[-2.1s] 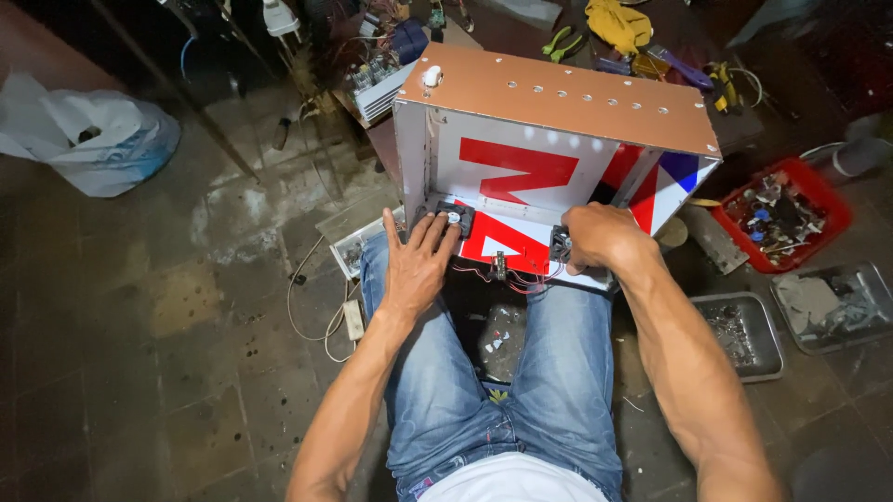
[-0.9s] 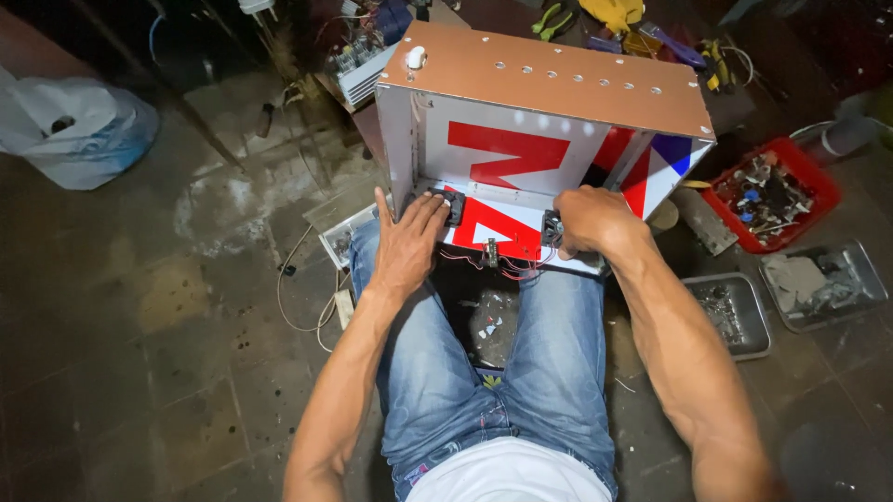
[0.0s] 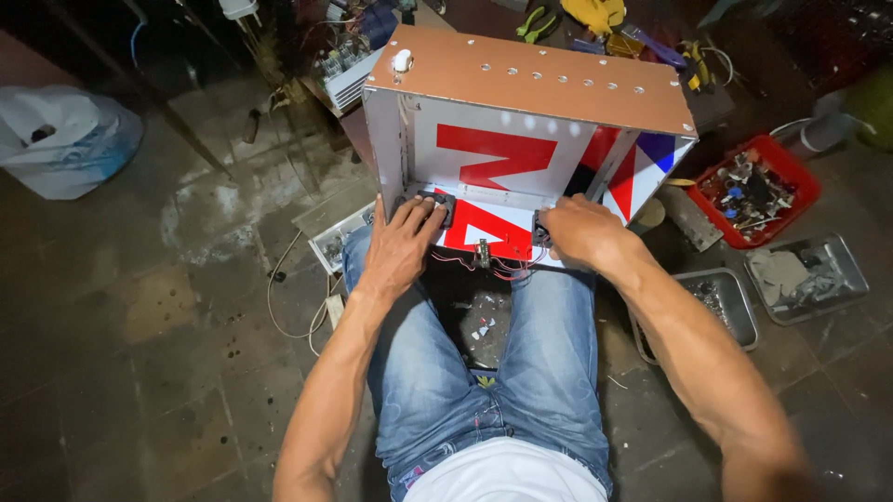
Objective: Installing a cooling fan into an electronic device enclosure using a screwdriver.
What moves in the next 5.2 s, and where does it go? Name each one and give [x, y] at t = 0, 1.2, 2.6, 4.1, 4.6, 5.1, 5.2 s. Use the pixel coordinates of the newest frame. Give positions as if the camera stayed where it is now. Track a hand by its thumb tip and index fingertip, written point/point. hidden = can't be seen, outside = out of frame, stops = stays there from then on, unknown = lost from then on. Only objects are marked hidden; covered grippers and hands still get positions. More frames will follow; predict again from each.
white box enclosure with red and blue print: [519, 146] [524, 144] [514, 125] [458, 131] stops
small black cooling fan: [543, 229] [546, 225] [564, 208] [550, 162] [553, 142] stops
left hand: [426, 233]/[442, 212] [430, 228]/[443, 210] [442, 217]/[446, 215] [431, 248]/[431, 228] [423, 233]/[426, 210] [423, 236]/[435, 207] [424, 238]/[436, 210]
right hand: [556, 256]/[551, 231] [558, 262]/[553, 231] [570, 222]/[563, 205] [575, 169]/[551, 168] [569, 151]/[543, 151] [569, 155]/[541, 152] [571, 160]/[543, 156]

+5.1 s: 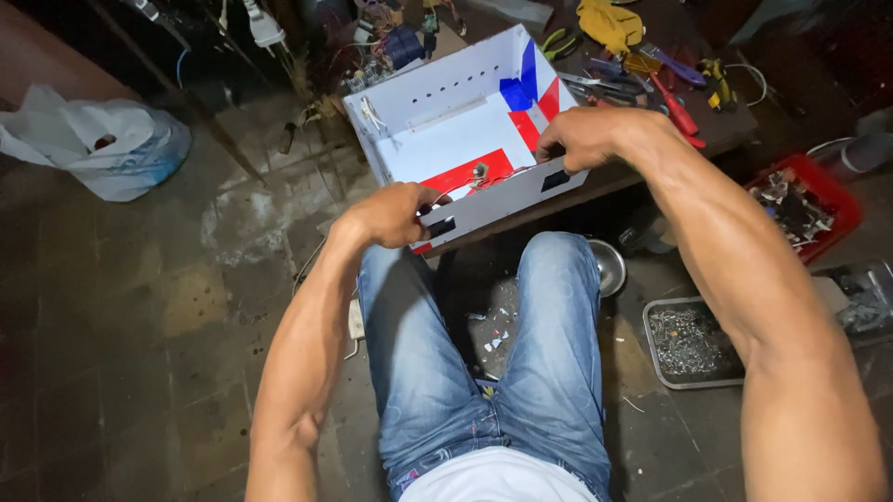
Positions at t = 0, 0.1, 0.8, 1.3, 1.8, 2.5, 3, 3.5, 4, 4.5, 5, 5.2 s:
white box enclosure with red and blue print: [465, 139] [463, 139] [464, 138] [468, 137] [468, 137] [468, 137] [468, 137] [475, 139] [477, 131] [477, 122] stops
small black cooling fan: [433, 213] [433, 214] [435, 221] [430, 205] [441, 195] [440, 249] [440, 250] [445, 222] [439, 191] [434, 189] [436, 198] [436, 196]
small black cooling fan: [550, 155] [549, 155] [541, 165] [521, 173] [489, 179] stops
left hand: [427, 240]/[442, 213] [429, 242]/[442, 216] [444, 211]/[436, 219] [426, 178]/[430, 183] [420, 152]/[431, 160] [458, 249]/[433, 211] [446, 245]/[441, 195] [441, 234]/[445, 187] [446, 199]/[450, 143] [438, 202]/[440, 138] stops
right hand: [575, 167]/[548, 163] [577, 171]/[550, 167] [538, 185]/[527, 165] [530, 172]/[524, 168] [507, 146]/[506, 140] [450, 254]/[448, 245] [458, 245]/[461, 239] [457, 240]/[474, 228] [448, 210]/[461, 207] stops

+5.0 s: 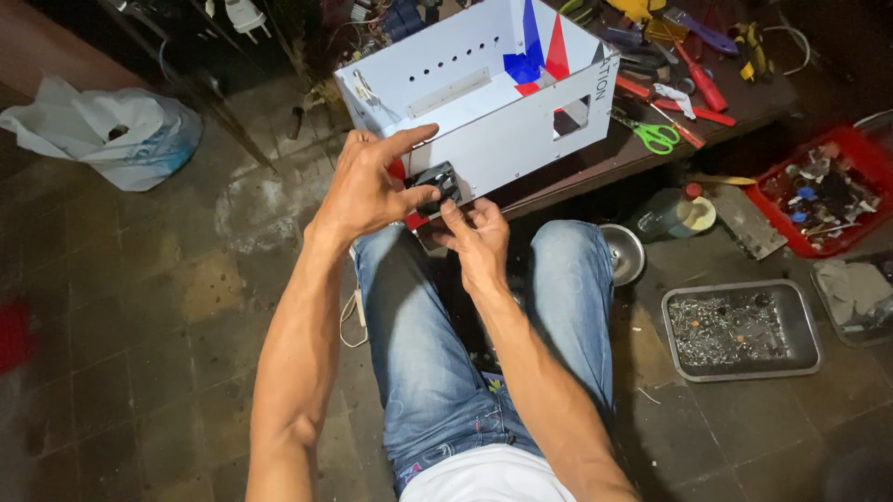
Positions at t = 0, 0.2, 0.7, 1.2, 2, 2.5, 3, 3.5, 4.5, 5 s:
white box enclosure with red and blue print: [477, 106] [476, 99] [481, 88] [490, 88] [486, 106] [487, 99] [489, 96] [491, 86] [490, 66] [490, 62]
small black cooling fan: [434, 188] [435, 186] [429, 154] [431, 151] [453, 198] [461, 218] [463, 215] [449, 156] [433, 116] [425, 116]
thin red-handled screwdriver: [679, 128] [679, 128] [679, 128] [679, 128] [679, 128] [679, 128] [684, 123] [682, 189] [501, 138] [484, 140]
left hand: [433, 202]/[432, 132] [434, 197]/[433, 132] [432, 151]/[430, 86] [434, 163]/[430, 79] [456, 218]/[444, 180] [459, 244]/[455, 208] [463, 237]/[458, 205] [444, 166]/[443, 140] outside/[440, 48] outside/[440, 43]
right hand: [446, 199]/[463, 200] [446, 198]/[462, 200] [439, 170]/[468, 180] [442, 163]/[465, 178] [462, 205]/[475, 206] [656, 149]/[659, 159] [686, 134]/[689, 118] [635, 222]/[657, 202] [429, 155]/[469, 116] [416, 156]/[458, 114]

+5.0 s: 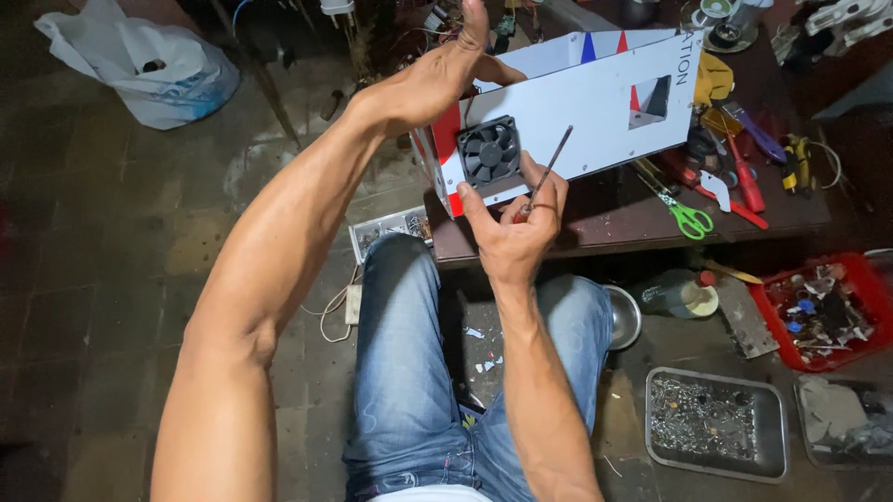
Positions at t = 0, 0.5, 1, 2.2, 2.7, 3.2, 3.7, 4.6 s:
white box enclosure with red and blue print: [565, 116] [572, 115] [575, 116] [569, 117] [568, 117] [568, 120] [565, 121] [591, 114]
small black cooling fan: [490, 152] [490, 152] [491, 153] [485, 156] [483, 156] [491, 172] [489, 179] [502, 160]
thin red-handled screwdriver: [537, 188] [535, 192] [534, 194] [529, 191] [529, 194] [522, 213] [518, 232] [498, 213]
left hand: [474, 11]/[523, 85] [485, 20]/[524, 89] [499, 20]/[527, 96] [491, 130]/[527, 112] [485, 100]/[514, 92] [500, 179]/[527, 136] [497, 188]/[516, 150] [512, 170]/[535, 130]
right hand: [466, 186]/[519, 156] [466, 186]/[520, 159] [465, 187]/[518, 161] [460, 188]/[511, 171] [460, 189]/[507, 180] [459, 202]/[514, 179] [452, 209]/[511, 188] [470, 184]/[523, 174]

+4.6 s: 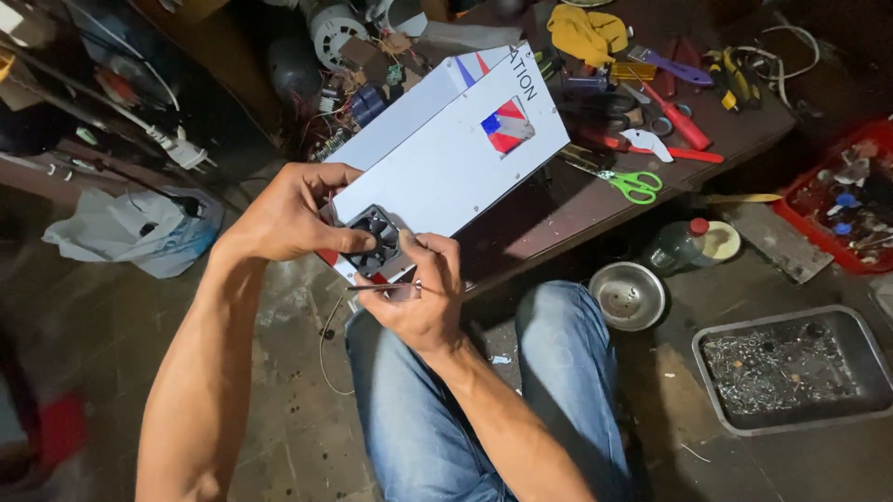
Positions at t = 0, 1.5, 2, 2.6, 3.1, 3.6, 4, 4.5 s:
white box enclosure with red and blue print: [440, 160] [421, 177] [432, 187] stops
small black cooling fan: [373, 240] [375, 257] [407, 286] [427, 299] stops
thin red-handled screwdriver: [398, 286] [423, 291] [448, 314] [499, 313] [489, 350] [477, 342] [479, 336] [472, 338]
left hand: [380, 249]/[391, 200] [380, 264]/[381, 233] [407, 296]/[396, 271] [430, 316]/[417, 298] [436, 307]/[436, 267] [435, 309]/[427, 279] [433, 310]/[424, 292] [432, 308]/[421, 293]
right hand: [359, 271]/[402, 242] [360, 292]/[405, 255] [396, 317]/[433, 285] [494, 347]/[501, 326] [518, 386]/[504, 366] [506, 384]/[487, 352] [504, 376]/[487, 351] [495, 379]/[479, 351]

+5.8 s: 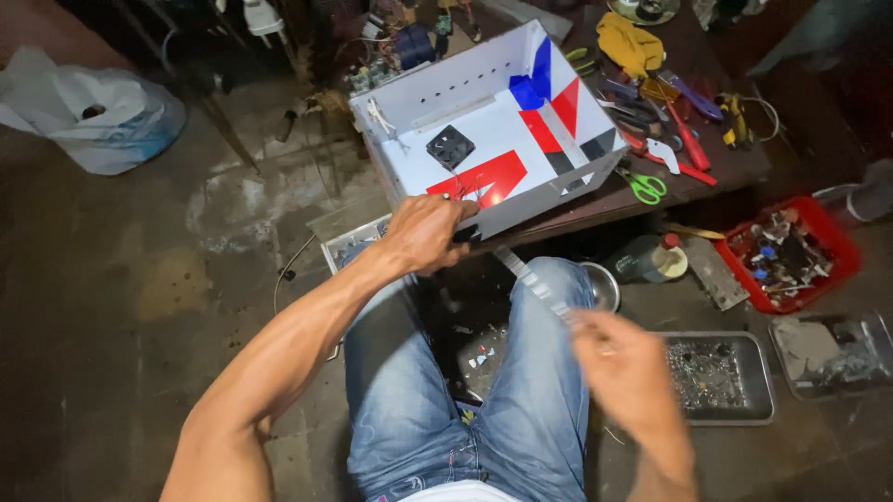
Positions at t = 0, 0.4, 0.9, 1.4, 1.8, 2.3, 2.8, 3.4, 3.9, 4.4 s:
thin red-handled screwdriver: [555, 304] [561, 286] [569, 260] [491, 315] [482, 314] [474, 306] [472, 310] [471, 309] [479, 313] [506, 306]
left hand: [456, 243]/[457, 228] [464, 249]/[463, 228] [463, 251]/[463, 228] [460, 250]/[468, 226] [457, 249]/[470, 226] [451, 258]/[469, 222] [449, 260]/[474, 215] [451, 258]/[474, 217] [454, 257]/[470, 221] [464, 256]/[470, 226]
right hand: [575, 336]/[569, 309] [493, 176]/[489, 182] [590, 281]/[581, 268] [504, 335]/[493, 318] [495, 331]/[484, 314] [488, 330]/[476, 312] [483, 325]/[473, 316] [483, 323]/[472, 314] [492, 336]/[483, 318] [515, 332]/[507, 314]

